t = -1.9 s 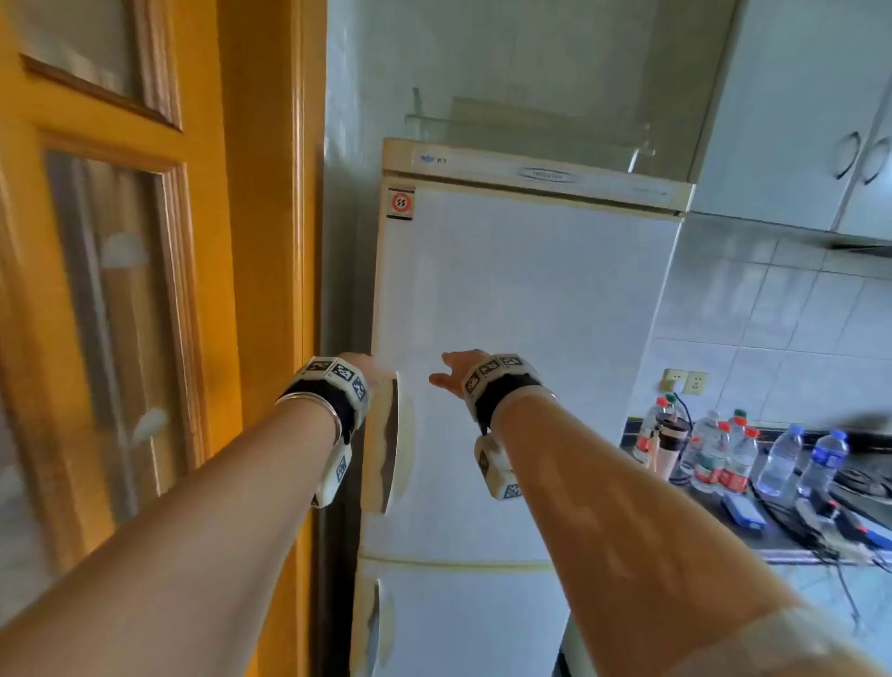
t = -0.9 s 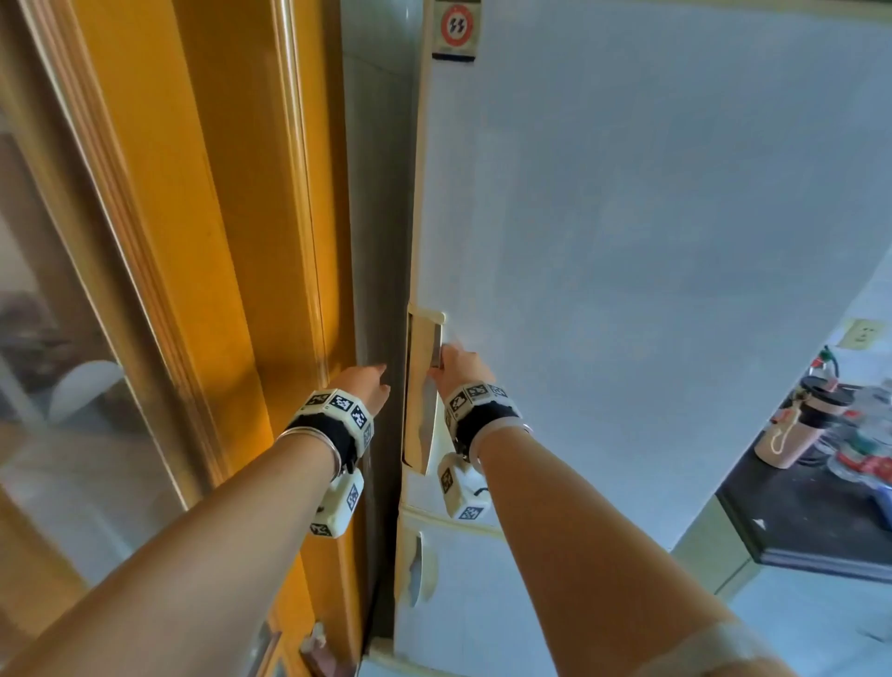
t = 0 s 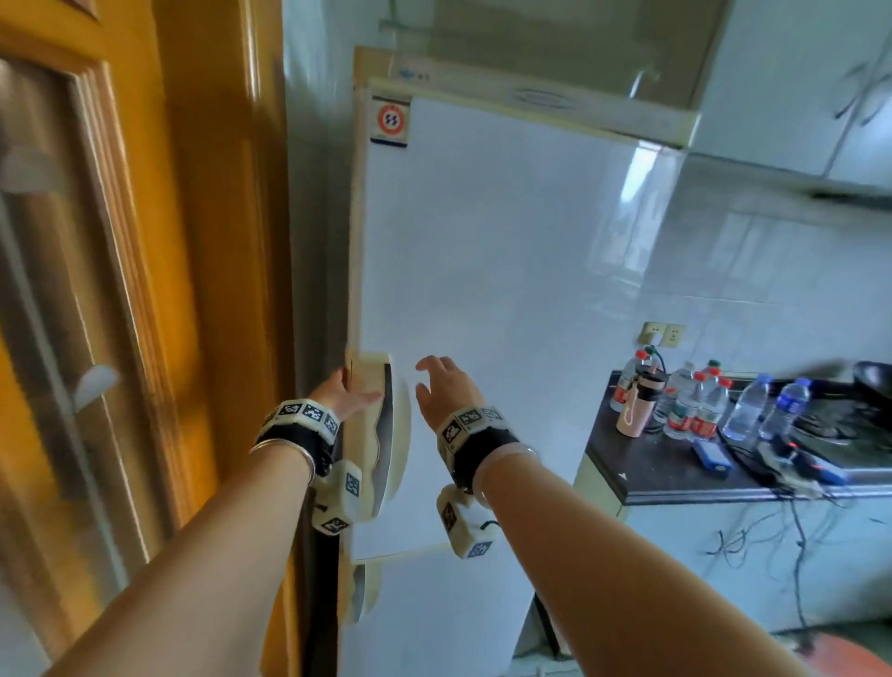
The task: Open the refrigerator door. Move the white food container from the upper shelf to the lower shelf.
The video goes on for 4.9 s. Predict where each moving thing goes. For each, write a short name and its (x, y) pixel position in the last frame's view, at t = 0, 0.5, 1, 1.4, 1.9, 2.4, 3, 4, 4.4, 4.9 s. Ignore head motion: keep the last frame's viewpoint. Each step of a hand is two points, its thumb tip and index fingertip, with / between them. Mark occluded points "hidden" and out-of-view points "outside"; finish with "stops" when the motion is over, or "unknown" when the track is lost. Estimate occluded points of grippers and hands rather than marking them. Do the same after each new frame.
white refrigerator door: (495, 328) (534, 370) (626, 401) (763, 462) (824, 442) (853, 431) (728, 362) stops
left hand: (382, 392)/(348, 369) (400, 472)/(395, 459) (462, 535)/(471, 501) (556, 551)/(556, 502) (651, 548)/(643, 511) (625, 545)/(619, 514) (444, 493)/(450, 469) (450, 323)/(450, 313) (447, 294)/(437, 281) (420, 295)/(428, 281)
right hand: (423, 381)/(418, 365) (420, 412)/(479, 335) (571, 468)/(667, 377) (862, 556)/outside outside outside (544, 503)/(540, 481) (505, 327)/(507, 323) (489, 294)/(499, 284) (493, 292)/(501, 285)

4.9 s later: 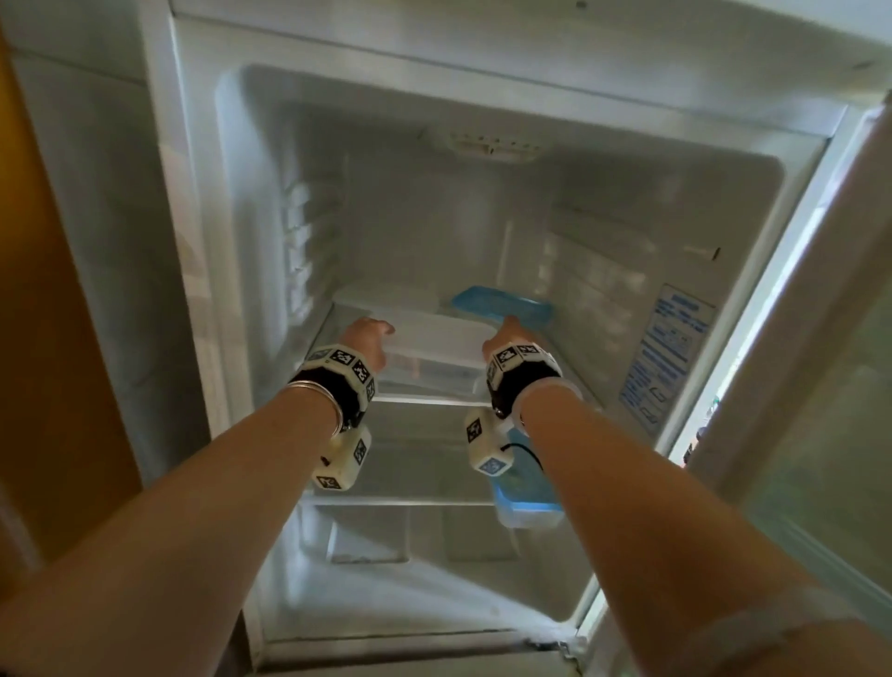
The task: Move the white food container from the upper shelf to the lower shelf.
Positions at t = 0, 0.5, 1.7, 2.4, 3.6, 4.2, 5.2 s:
plain white food container: (435, 349) (422, 351) (414, 376) (417, 470) (375, 454) (369, 449) (366, 444)
left hand: (370, 351)/(388, 323) (359, 345)/(375, 325) (377, 362)/(363, 364) (362, 444)/(356, 431) (331, 453)/(343, 436) (352, 455)/(341, 437) (343, 444)/(348, 424)
right hand: (493, 344)/(507, 328) (468, 347)/(478, 346) (472, 363)/(467, 374) (479, 451)/(496, 449) (414, 451)/(412, 447) (385, 460)/(395, 444) (396, 442)/(409, 427)

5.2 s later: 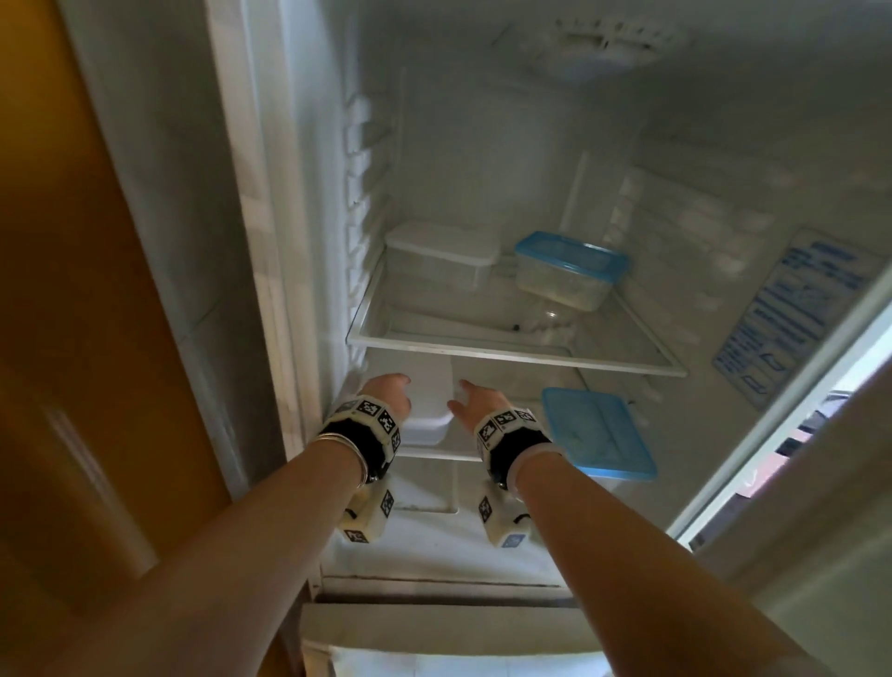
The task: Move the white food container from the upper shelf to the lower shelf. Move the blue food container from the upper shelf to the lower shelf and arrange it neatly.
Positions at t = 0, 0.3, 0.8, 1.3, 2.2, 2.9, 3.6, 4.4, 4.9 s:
white food container with orange label: (440, 253) (440, 253) (440, 253) (473, 245) (453, 267) (447, 282) (420, 272) stops
blue-lidded food container: (569, 269) (569, 269) (569, 269) (569, 269) (569, 269) (569, 269) (563, 263) (557, 277) (566, 287)
left hand: (399, 397)/(402, 376) (416, 381)/(422, 372) (454, 281)/(450, 282) (465, 246)/(455, 227) (424, 286)/(425, 264) (421, 270)/(415, 266) (542, 264)/(536, 256) (539, 259)/(521, 255) (533, 273)/(524, 273)
right hand: (454, 397)/(465, 383) (460, 389)/(473, 390) (505, 283)/(510, 296) (498, 232)/(506, 228) (473, 251)/(490, 256) (481, 273)/(486, 283) (593, 279)/(586, 268) (589, 270)/(597, 277) (604, 287)/(611, 291)

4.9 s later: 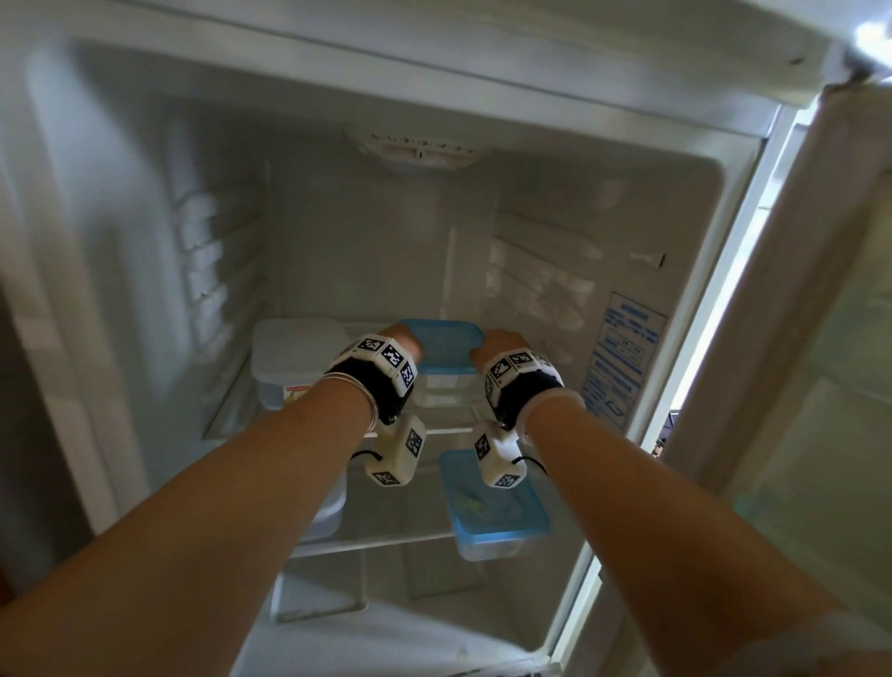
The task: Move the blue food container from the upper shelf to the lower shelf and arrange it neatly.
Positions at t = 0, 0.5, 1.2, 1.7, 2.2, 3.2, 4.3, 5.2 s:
white food container with orange label: (297, 359) (297, 359) (308, 363) (310, 395) (314, 498) (303, 476) (301, 472) (277, 452)
left hand: (408, 343)/(403, 343) (340, 342)/(333, 334) (295, 395)/(273, 373) (268, 407)/(247, 393) (250, 524)/(230, 507) (254, 478)/(246, 457) (264, 472)/(256, 462) (319, 490)/(321, 466)
right hand: (475, 351)/(485, 353) (374, 341)/(383, 327) (334, 357)/(352, 366) (352, 384)/(372, 368) (376, 501)/(383, 480) (345, 473)/(359, 452) (326, 464)/(346, 451) (364, 478)/(380, 464)

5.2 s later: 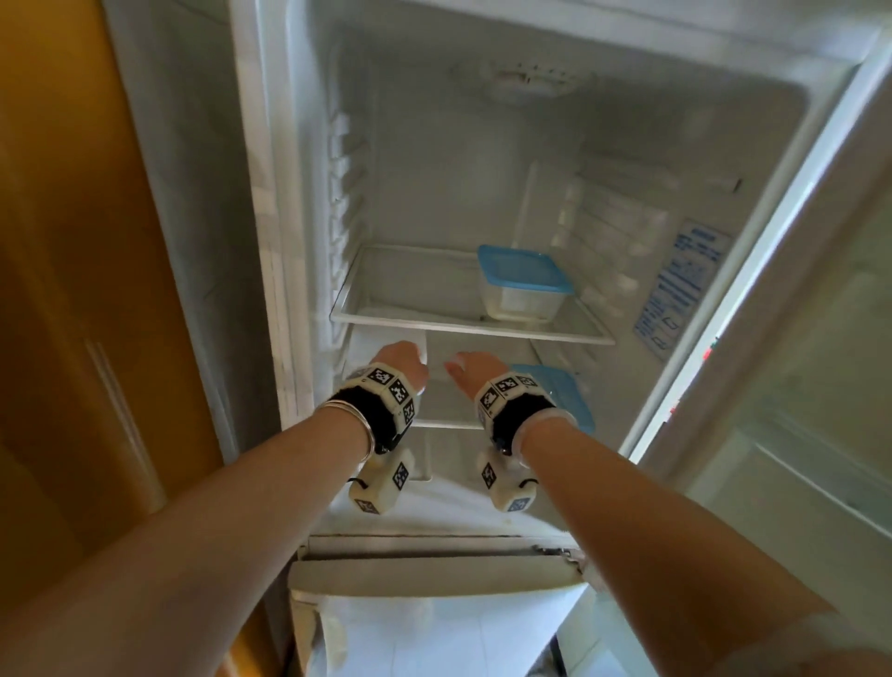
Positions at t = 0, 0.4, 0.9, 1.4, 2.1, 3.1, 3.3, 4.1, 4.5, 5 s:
blue-lidded food container: (524, 283) (524, 283) (517, 276) (516, 280) (503, 332) (471, 405) (464, 403) (460, 384) (459, 379) (456, 377)
left hand: (414, 362)/(413, 350) (465, 308)/(464, 303) (498, 264)/(481, 275) (485, 269)/(476, 278) (456, 321)/(454, 335) (434, 395)/(430, 404) (431, 393)/(424, 386) (449, 381)/(436, 377) (447, 389)/(442, 377) (437, 390)/(439, 390)
right hand: (447, 361)/(458, 357) (511, 313)/(510, 326) (551, 264)/(557, 272) (558, 283)/(557, 284) (564, 334)/(556, 331) (520, 402)/(518, 397) (510, 397)/(508, 393) (466, 404)/(472, 374) (474, 405)/(470, 371) (475, 401)/(462, 369)

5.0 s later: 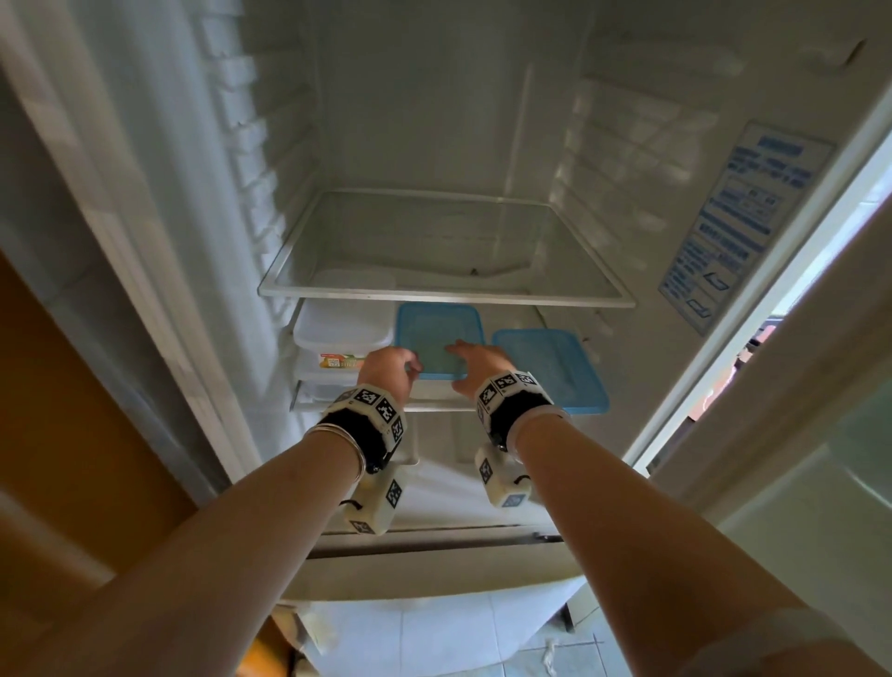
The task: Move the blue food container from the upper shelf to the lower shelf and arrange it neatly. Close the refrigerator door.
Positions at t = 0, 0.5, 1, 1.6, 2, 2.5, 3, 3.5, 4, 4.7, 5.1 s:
white refrigerator door: (815, 461) (815, 461) (815, 461) (815, 461) (815, 461) (815, 461) (815, 461) (815, 461) (815, 461) outside outside
blue-lidded food container: (552, 370) (552, 370) (542, 365) (528, 348) (527, 345) (530, 354) stops
left hand: (413, 371)/(416, 369) (496, 390)/(494, 368) (528, 404)/(527, 382) (504, 386)/(508, 373) (506, 377)/(512, 357) (464, 390)/(464, 363) (453, 535)/(460, 483) outside outside outside outside
right hand: (460, 382)/(445, 342) (528, 383)/(527, 367) (574, 408)/(565, 371) (561, 382)/(548, 351) (560, 381)/(550, 348) (534, 400)/(533, 367) (560, 576)/(561, 527) outside outside unknown

